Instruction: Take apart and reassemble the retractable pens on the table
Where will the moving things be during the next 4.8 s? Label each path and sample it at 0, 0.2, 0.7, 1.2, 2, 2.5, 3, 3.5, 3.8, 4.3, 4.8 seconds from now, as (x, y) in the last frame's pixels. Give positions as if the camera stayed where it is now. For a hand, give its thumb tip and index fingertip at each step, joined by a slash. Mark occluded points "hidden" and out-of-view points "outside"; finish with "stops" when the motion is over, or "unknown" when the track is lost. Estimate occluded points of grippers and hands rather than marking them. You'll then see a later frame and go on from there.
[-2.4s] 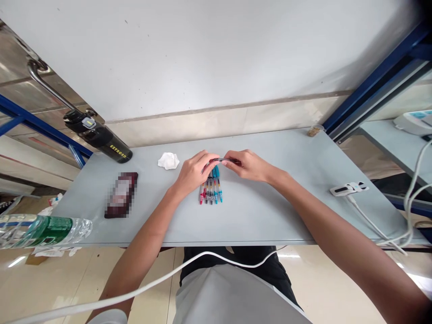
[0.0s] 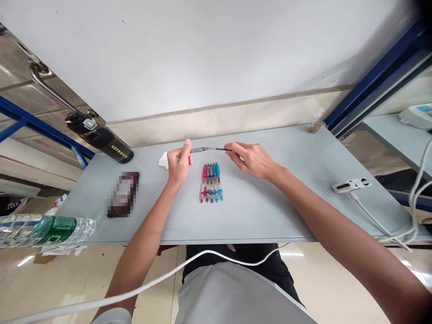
gray retractable pen: (201, 149) (201, 150) (211, 156) (217, 159) (218, 159) (217, 159) (218, 160) (217, 158) (216, 157) (217, 154) (223, 149)
left hand: (190, 140)/(186, 166) (191, 141)/(187, 167) (207, 149)/(202, 168) (218, 161)/(216, 162) (218, 160)/(218, 160) (220, 162)/(218, 159) (219, 161)/(218, 157) (219, 161)/(218, 156) (215, 156)/(215, 157) (211, 154)/(213, 152) (210, 153)/(212, 149)
right hand: (230, 153)/(226, 152) (230, 154)/(225, 153) (225, 159)/(226, 155) (223, 163)/(226, 161) (224, 162)/(226, 160) (224, 163)/(226, 160) (224, 162)/(225, 159) (225, 161)/(226, 159) (225, 160)/(226, 158) (223, 156)/(226, 160) (234, 139)/(243, 150)

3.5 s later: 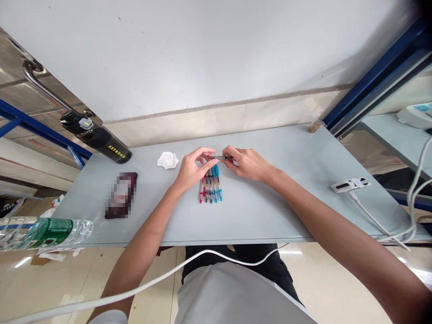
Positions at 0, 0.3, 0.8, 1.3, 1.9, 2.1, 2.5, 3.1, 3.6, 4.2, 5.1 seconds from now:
gray retractable pen: (217, 157) (216, 156) (216, 153) (222, 148) (253, 144) (263, 144) (263, 146) (226, 174) (232, 181) (217, 186) (219, 185)
gray retractable pen: hidden hidden hidden hidden hidden hidden hidden (265, 168) (266, 169) (267, 170) (244, 161)
pink retractable pen: (202, 184) (202, 184) (202, 184) (202, 184) (202, 184) (202, 184) (202, 184) (202, 184) (191, 197) (195, 197) (196, 198)
bunch of gray and teal pens: (213, 183) (213, 183) (213, 183) (213, 183) (213, 183) (213, 183) (213, 183) (213, 183) (206, 190) stops
left hand: (219, 160)/(217, 155) (215, 155)/(215, 156) (211, 153)/(212, 150) (210, 152)/(211, 148) (216, 161)/(218, 158) (215, 161)/(218, 159) (215, 161)/(218, 160) (213, 159)/(215, 159) (222, 170)/(229, 165) (226, 176)/(225, 177) (223, 171)/(226, 165)
right hand: (225, 161)/(225, 158) (225, 159)/(226, 157) (223, 155)/(226, 159) (234, 138)/(243, 149) (269, 110)/(264, 133) (276, 111)/(275, 135) (283, 112)/(278, 137) (223, 184)/(231, 182) (236, 163)/(237, 164) (256, 160)/(260, 157) (241, 152)/(246, 153)

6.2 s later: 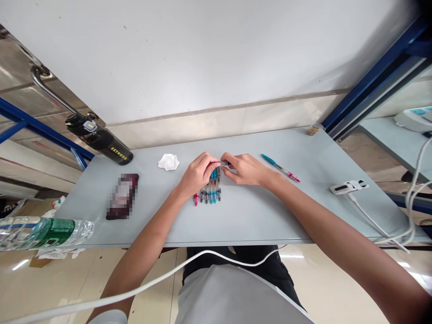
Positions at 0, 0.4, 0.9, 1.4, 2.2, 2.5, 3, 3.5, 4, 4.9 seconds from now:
gray retractable pen: (223, 164) (223, 166) (224, 169) (224, 166) (224, 168) (224, 169) (221, 165) (207, 156) (205, 155) (222, 166)
left hand: (218, 165)/(218, 167) (218, 163)/(209, 175) (222, 169)/(214, 178) (222, 169)/(218, 171) (224, 171)/(218, 172) (221, 168)/(211, 179) (215, 162)/(207, 176) (197, 147)/(195, 167) (191, 144)/(190, 167) (221, 164)/(214, 174)
right hand: (225, 169)/(223, 165) (224, 169)/(223, 166) (227, 169)/(223, 166) (228, 168)/(224, 165) (228, 169)/(224, 166) (228, 169)/(224, 166) (226, 167)/(224, 164) (227, 159)/(226, 159) (227, 159)/(229, 160) (223, 167)/(227, 168)

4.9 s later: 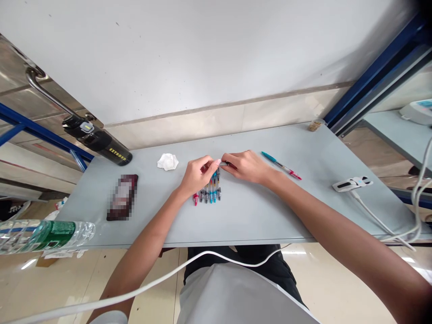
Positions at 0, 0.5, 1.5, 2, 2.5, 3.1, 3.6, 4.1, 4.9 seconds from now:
gray retractable pen: (220, 164) (218, 164) (218, 163) (219, 159) (217, 158) (220, 160) (218, 150) (254, 146) (256, 145)
left hand: (220, 162)/(213, 172) (224, 167)/(219, 161) (223, 166)/(218, 161) (218, 161)/(217, 159) (219, 162)/(218, 156) (216, 159)/(217, 160) (210, 153)/(209, 152) (208, 151)/(210, 153) (213, 155)/(215, 157)
right hand: (222, 165)/(226, 166) (224, 164)/(225, 166) (227, 163)/(226, 164) (223, 163)/(223, 159) (224, 163)/(223, 160) (221, 165)/(225, 164) (228, 145)/(233, 151) (264, 111)/(263, 134) (276, 111)/(272, 139)

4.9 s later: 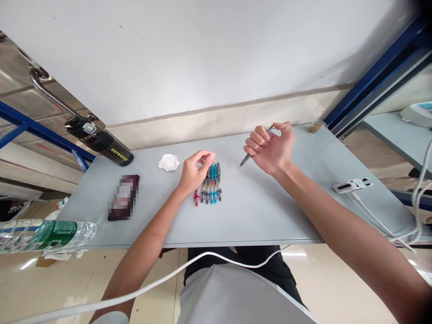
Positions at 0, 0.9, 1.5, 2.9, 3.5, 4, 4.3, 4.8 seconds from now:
gray retractable pen: (257, 146) (224, 169) (227, 180) (224, 182) stops
teal pen with pink clip: (281, 167) (281, 167) (281, 167) hidden (241, 145) (219, 163) (219, 162) (213, 161)
pink retractable pen: (197, 193) (197, 193) (193, 190) (200, 186) (201, 182) stops
left hand: (214, 156)/(216, 158) (210, 154)/(207, 161) (203, 165)/(205, 161) (201, 174)/(194, 181) (208, 161)/(203, 163) (213, 163)/(208, 172) (213, 160)/(205, 172) (208, 154)/(198, 174)
right hand: (277, 113)/(273, 140) (222, 169)/(219, 172) (223, 174)/(217, 168) unknown

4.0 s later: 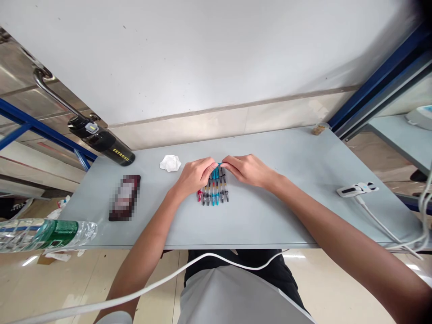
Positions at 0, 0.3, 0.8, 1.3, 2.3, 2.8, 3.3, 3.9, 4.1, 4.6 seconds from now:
teal pen with pink clip: (222, 165) (221, 164) (216, 163) (202, 155) (204, 157) (217, 161) (220, 162) (215, 157) (216, 158) (219, 159)
left hand: (215, 165)/(210, 173) (215, 162)/(207, 174) (211, 155)/(200, 175) (194, 143)/(187, 170) (196, 145)/(187, 171) (214, 156)/(208, 171) (221, 163)/(217, 165) (216, 159)/(216, 155) stops
right hand: (223, 167)/(225, 167) (227, 167)/(226, 165) (225, 167)/(222, 167) (227, 160)/(226, 159) (227, 161)/(235, 159) (223, 165)/(227, 159) stops

